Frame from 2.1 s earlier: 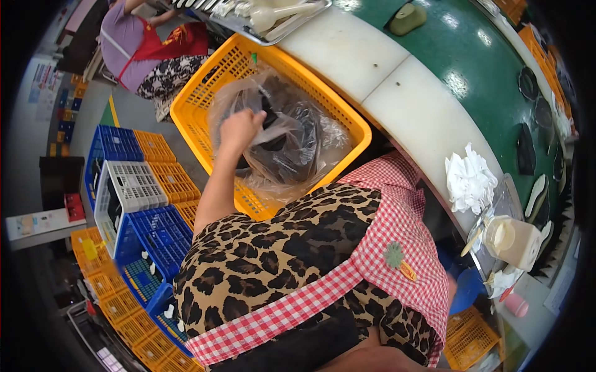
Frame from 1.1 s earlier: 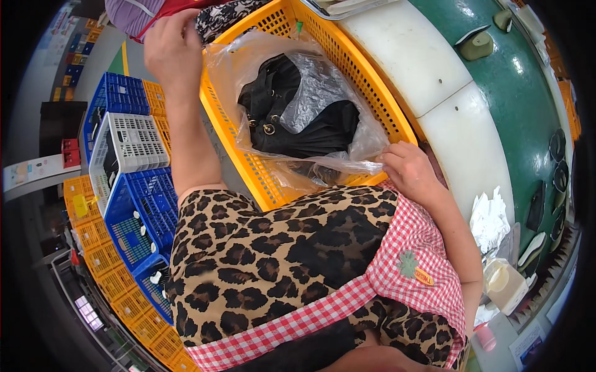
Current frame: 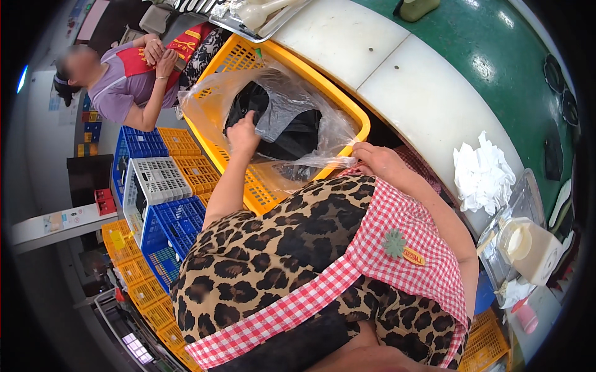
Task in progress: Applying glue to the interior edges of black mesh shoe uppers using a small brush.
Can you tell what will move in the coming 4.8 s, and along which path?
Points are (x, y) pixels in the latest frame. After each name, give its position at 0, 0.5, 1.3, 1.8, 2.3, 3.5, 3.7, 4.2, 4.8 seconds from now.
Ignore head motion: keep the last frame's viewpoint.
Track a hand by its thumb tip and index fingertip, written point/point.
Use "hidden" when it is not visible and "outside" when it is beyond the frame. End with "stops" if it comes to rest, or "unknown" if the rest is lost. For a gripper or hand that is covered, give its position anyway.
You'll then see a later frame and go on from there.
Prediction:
clear plastic bag: (275, 126) (290, 152) (285, 115) stops
stack of black mesh shoe uppers: (275, 126) (284, 47) (391, 65) (396, 65) stops
black dotted mesh shoe upper: hidden hidden hidden (425, 84) (467, 150) (466, 213) (478, 199) (482, 180) (474, 190)
left hand: (254, 129)/(252, 112) (207, 51)/(200, 22) (365, 53)/(360, 20) (401, 52)/(399, 44) (488, 109)/(481, 108) (497, 189)/(500, 206) (496, 182)/(498, 202) (494, 161)/(502, 173) (498, 173)/(503, 193)
right hand: (360, 166)/(359, 157) (367, 158)/(363, 133) (455, 106)/(465, 103) (465, 118)/(477, 106) (504, 136)/(519, 118) (488, 233)/(491, 229) (492, 245)/(495, 243) (487, 260)/(492, 251) (507, 258)/(514, 250)

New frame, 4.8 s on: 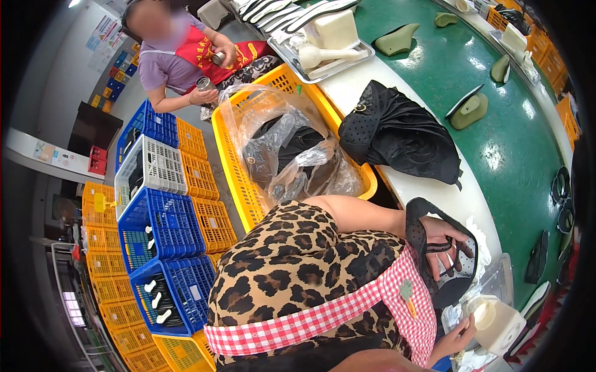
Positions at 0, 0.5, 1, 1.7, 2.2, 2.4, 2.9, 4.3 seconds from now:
black dotted mesh shoe upper: (442, 251) (446, 251) (452, 263) (452, 263) (454, 256) (453, 260) (461, 253) (465, 249)
small wooden-handled glue brush: hidden (466, 339) (472, 322) (481, 319) (470, 326) (480, 323) (464, 333) (463, 333)
left hand: (467, 239)/(469, 258) (470, 230)/(470, 254) (474, 251)/(463, 274) (481, 265)/(465, 277) (487, 256)/(473, 269) (487, 265)/(473, 276) (494, 250)/(485, 263) (492, 233)/(490, 250)
right hand: (465, 319)/(472, 313) (467, 326)/(470, 323) (471, 317)/(474, 316) (478, 310)/(483, 307) (467, 317)/(472, 314) (477, 313)/(482, 311) (462, 326)/(467, 324) (462, 324)/(466, 323)

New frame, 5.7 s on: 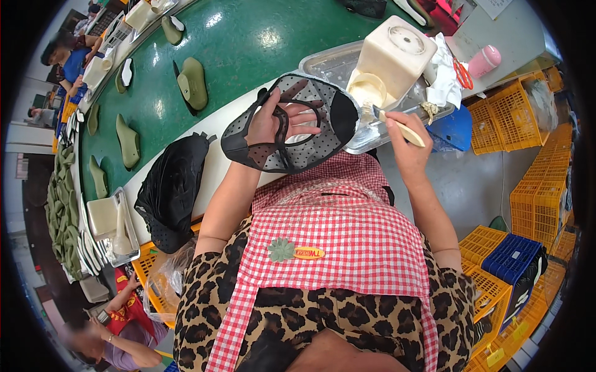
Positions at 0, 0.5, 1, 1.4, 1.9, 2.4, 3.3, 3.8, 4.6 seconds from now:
black dotted mesh shoe upper: (291, 123) (280, 121) (283, 115) (287, 116) (293, 116) (279, 134) (290, 117) (276, 117) (260, 114)
small wooden-handled glue brush: (397, 126) (393, 132) (364, 147) (372, 142) (360, 122) (342, 117) (344, 96) (344, 131) (347, 145)
left hand: (274, 88)/(304, 85) (254, 87)/(285, 78) (247, 87)/(273, 68) (251, 93)/(261, 66) (286, 134)/(257, 98) (257, 148)/(259, 124) (277, 99)/(292, 91) (252, 97)/(286, 90) (234, 98)/(283, 95)
right hand: (389, 122)/(391, 116) (384, 130)/(386, 123) (356, 144)/(357, 138) (360, 142)/(357, 134) (337, 139)/(344, 114) (328, 139)/(326, 117) (332, 99)/(327, 84) (339, 134)/(335, 124) (342, 149)/(339, 139)

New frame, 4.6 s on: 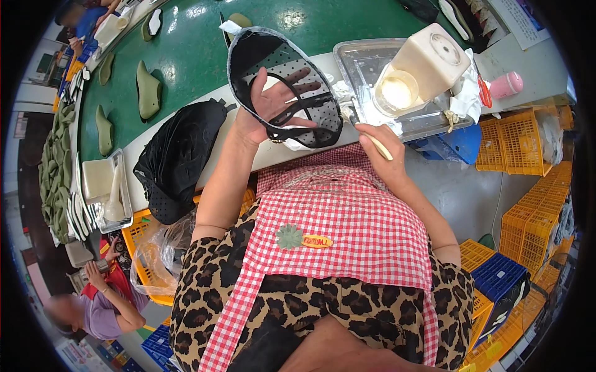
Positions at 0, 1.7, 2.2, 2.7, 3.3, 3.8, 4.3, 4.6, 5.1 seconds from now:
black dotted mesh shoe upper: (284, 88) (309, 103) (312, 125) (314, 130) (309, 125) (306, 115) (273, 92) (299, 100) (296, 110)
small wooden-handled glue brush: (368, 135) (371, 118) (374, 134) (361, 138) (359, 147) (361, 168) (388, 120) (403, 81) (326, 73)
left hand: (261, 66)/(311, 73) (313, 88)/(332, 78) (301, 105)/(331, 96) (312, 133)/(321, 112) (318, 118)/(329, 94) (311, 102)/(322, 81) (248, 66)/(305, 69) (293, 73)/(307, 92) (293, 81)/(299, 78)
right hand: (362, 138)/(360, 127) (363, 119)/(363, 109) (361, 133)/(356, 129) (354, 134)/(350, 136) (353, 146)/(346, 143) (357, 172)/(345, 166) (379, 125)/(371, 115) (373, 87)/(377, 56) (313, 74)/(298, 68)

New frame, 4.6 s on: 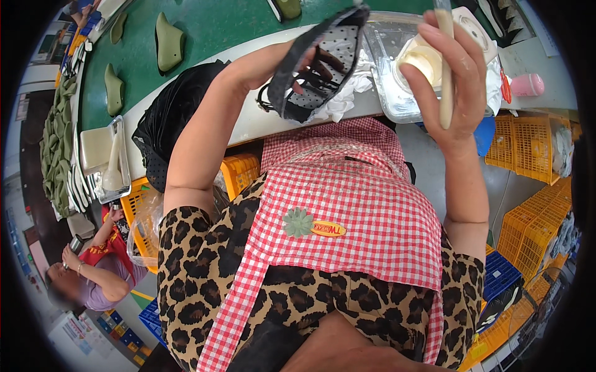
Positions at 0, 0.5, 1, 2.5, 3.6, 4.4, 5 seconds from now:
black dotted mesh shoe upper: (317, 65) (326, 81) (326, 72) (229, 2) stops
black dotted mesh shoe upper: hidden hidden hidden (203, 103) (330, 130) (333, 113) (320, 97)
small wooden-handled glue brush: (446, 60) (359, 34) (388, 25) (377, 78) (382, 71) (396, 58) (428, 88)
left hand: (313, 35)/(326, 57) (312, 43)/(318, 41) (265, 67)/(274, 66) (169, 111)/(164, 108) (314, 95)/(302, 88) (350, 86)/(371, 74) (327, 57)/(348, 64)
right hand: (409, 59)/(420, 26) (341, 34)/(326, 23) (373, 20)/outside (362, 91)/(360, 73) (370, 88)/(369, 60) (383, 67)/(383, 59) (418, 83)/(420, 70)

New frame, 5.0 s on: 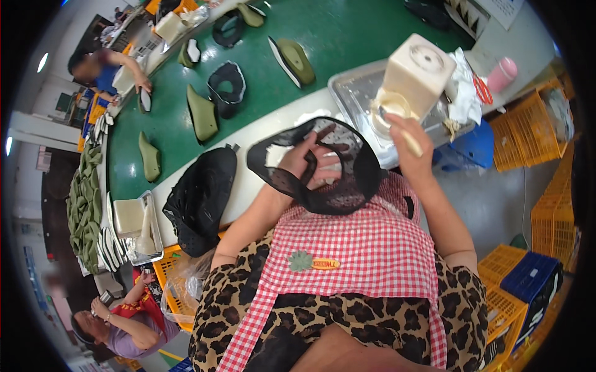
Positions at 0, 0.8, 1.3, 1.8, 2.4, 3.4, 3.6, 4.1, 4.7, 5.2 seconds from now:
black dotted mesh shoe upper: (317, 166) (326, 154) (314, 160) (313, 158) (310, 155) (315, 142) (307, 142) (308, 138) (319, 129) (335, 133)
small wooden-handled glue brush: (400, 132) (404, 133) (400, 142) (402, 136) (407, 146) (407, 148) (411, 148) (397, 159) (391, 166) (390, 146)
left hand: (314, 131)/(335, 131) (331, 129)/(348, 136) (329, 122)/(345, 122) (327, 120)/(343, 118) (314, 114)/(334, 111) (308, 104)/(329, 96) (294, 104)/(315, 94) (290, 101)/(310, 85) (292, 104)/(290, 78) (328, 152)/(310, 109)
right hand: (391, 131)/(390, 119) (395, 135)/(394, 129) (390, 145)/(388, 137) (390, 139)/(388, 130) (396, 145)/(395, 138) (399, 148)/(400, 141) (404, 148)/(404, 142) (386, 157)/(386, 150) (377, 167)/(377, 153) (365, 164)/(376, 138)

